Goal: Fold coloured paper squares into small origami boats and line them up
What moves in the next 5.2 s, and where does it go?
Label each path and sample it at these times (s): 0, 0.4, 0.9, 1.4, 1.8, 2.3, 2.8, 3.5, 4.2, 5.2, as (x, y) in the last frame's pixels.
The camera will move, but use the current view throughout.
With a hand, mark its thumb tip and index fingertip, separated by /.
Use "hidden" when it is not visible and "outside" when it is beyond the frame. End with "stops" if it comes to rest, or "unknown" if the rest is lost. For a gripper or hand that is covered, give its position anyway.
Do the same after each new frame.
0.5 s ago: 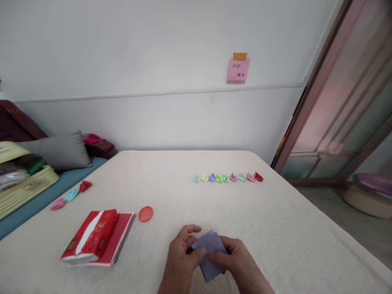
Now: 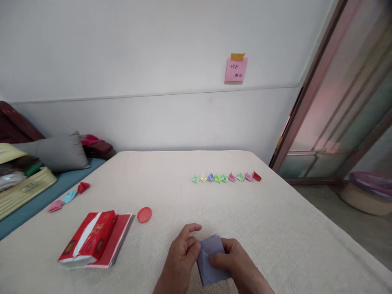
lavender folded origami paper: (213, 260) (219, 242) (202, 231) (205, 238) (207, 244) (208, 251) (207, 259) (206, 263) (207, 259) (209, 250)
left hand: (202, 238)/(202, 230) (207, 260)/(204, 227) (198, 238)/(198, 242) (204, 243)/(201, 235) (202, 243)/(204, 240) (206, 251)/(207, 247) (203, 250)/(207, 250) (204, 256)/(207, 256) (200, 261)/(212, 264) (190, 238)/(196, 229)
right hand: (212, 260)/(208, 259) (220, 241)/(220, 241) (223, 225)/(220, 240) (212, 242)/(211, 238) (214, 244)/(211, 242) (214, 250)/(209, 245) (214, 249)/(212, 244) (214, 258)/(210, 249) (221, 240)/(212, 240) (217, 238)/(221, 252)

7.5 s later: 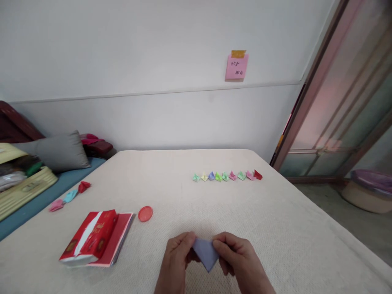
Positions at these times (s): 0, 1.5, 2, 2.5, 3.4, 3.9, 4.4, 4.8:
left hand: (193, 232)/(197, 244) (206, 241)/(203, 242) (204, 237)/(202, 243) (203, 243)/(204, 235) (204, 251)/(197, 228) (202, 238)/(205, 253) (209, 250)/(204, 251) (205, 240)/(203, 255)
right hand: (212, 238)/(213, 252) (206, 242)/(210, 246) (206, 247)/(211, 246) (213, 250)/(208, 238) (212, 252)/(204, 252) (210, 246)/(213, 257) (216, 250)/(214, 237) (208, 243)/(211, 255)

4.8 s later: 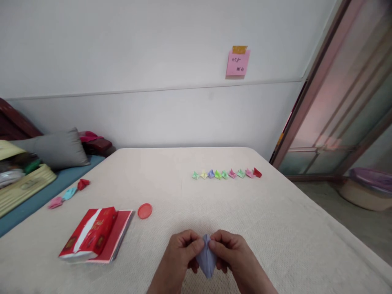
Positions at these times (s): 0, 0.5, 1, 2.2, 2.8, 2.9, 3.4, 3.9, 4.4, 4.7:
lavender folded origami paper: (206, 256) (204, 245) (206, 241) (211, 247) (207, 241) (207, 241) (208, 239) (207, 236) (204, 234) (206, 237)
left hand: (205, 237)/(202, 252) (203, 238)/(205, 241) (201, 239)/(199, 226) (217, 256)/(212, 248) (203, 238)/(202, 233) (203, 240)/(200, 238) (201, 240)/(203, 241) (200, 238)/(199, 238) (206, 239)/(195, 232) (207, 241)/(195, 230)
right hand: (207, 239)/(211, 251) (209, 236)/(211, 243) (211, 238)/(212, 233) (212, 229)/(215, 245) (213, 243)/(211, 230) (212, 243)/(212, 233) (215, 242)/(214, 239) (214, 244)/(213, 251) (211, 244)/(213, 236) (208, 238)/(214, 251)

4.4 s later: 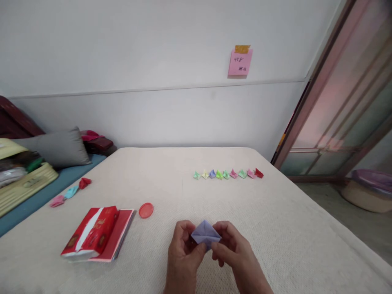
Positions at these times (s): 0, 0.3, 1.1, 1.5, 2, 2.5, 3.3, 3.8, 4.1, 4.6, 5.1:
lavender folded origami paper: (206, 234) (208, 237) (202, 236) (205, 237) (206, 239) (210, 242) (219, 237) (201, 229) (208, 233) (208, 242) (208, 247)
left hand: (208, 240)/(197, 233) (209, 242)/(197, 230) (200, 235)/(189, 222) (202, 237)/(192, 224) (205, 239)/(193, 225) (208, 240)/(198, 228) (208, 254)/(217, 238) (200, 233)/(197, 237) (209, 245)/(206, 242) (207, 239)/(207, 244) (202, 246)/(205, 248)
right hand: (212, 245)/(214, 237) (210, 238)/(216, 251) (212, 237)/(208, 242) (217, 236)/(214, 246) (216, 233)/(217, 250) (209, 240)/(214, 255) (220, 235)/(227, 246) (216, 228)/(215, 234) (211, 236)/(212, 244) (211, 239)/(211, 247) (215, 247)/(215, 250)

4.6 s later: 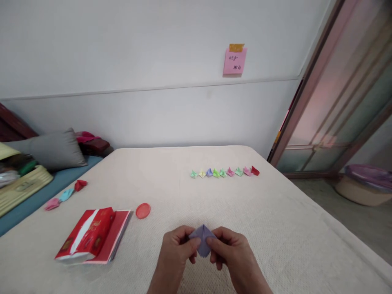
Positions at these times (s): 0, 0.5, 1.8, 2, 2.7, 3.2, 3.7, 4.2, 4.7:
left hand: (202, 237)/(202, 242) (197, 244)/(200, 245) (202, 238)/(201, 239) (203, 239)/(203, 240) (196, 231)/(200, 244) (204, 238)/(200, 245) (202, 237)/(195, 247) (192, 228)/(190, 248) (206, 239)/(209, 246)
right hand: (206, 237)/(206, 245) (210, 245)/(209, 248) (211, 234)/(208, 235) (209, 236)/(208, 239) (207, 236)/(207, 242) (206, 239)/(208, 249) (203, 241)/(207, 254) (209, 233)/(214, 248) (209, 233)/(214, 247)

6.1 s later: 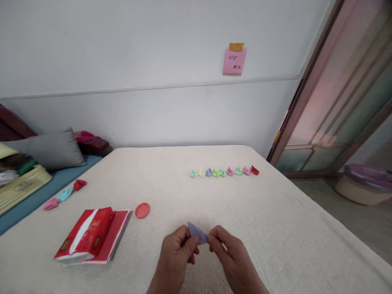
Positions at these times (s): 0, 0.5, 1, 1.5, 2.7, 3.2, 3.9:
lavender folded origami paper: (198, 233) (202, 235) (203, 239) (204, 238) (204, 240) (202, 244) (200, 239)
left hand: (199, 234)/(197, 247) (201, 238)/(204, 247) (204, 241)/(204, 251) (205, 240)/(203, 256) (201, 246)/(200, 230) (197, 230)/(196, 229) (198, 235)/(197, 230)
right hand: (209, 233)/(214, 250) (213, 239)/(209, 244) (212, 241)/(212, 246) (211, 239)/(214, 250) (208, 233)/(208, 239) (208, 238)/(213, 236) (205, 242)/(202, 235)

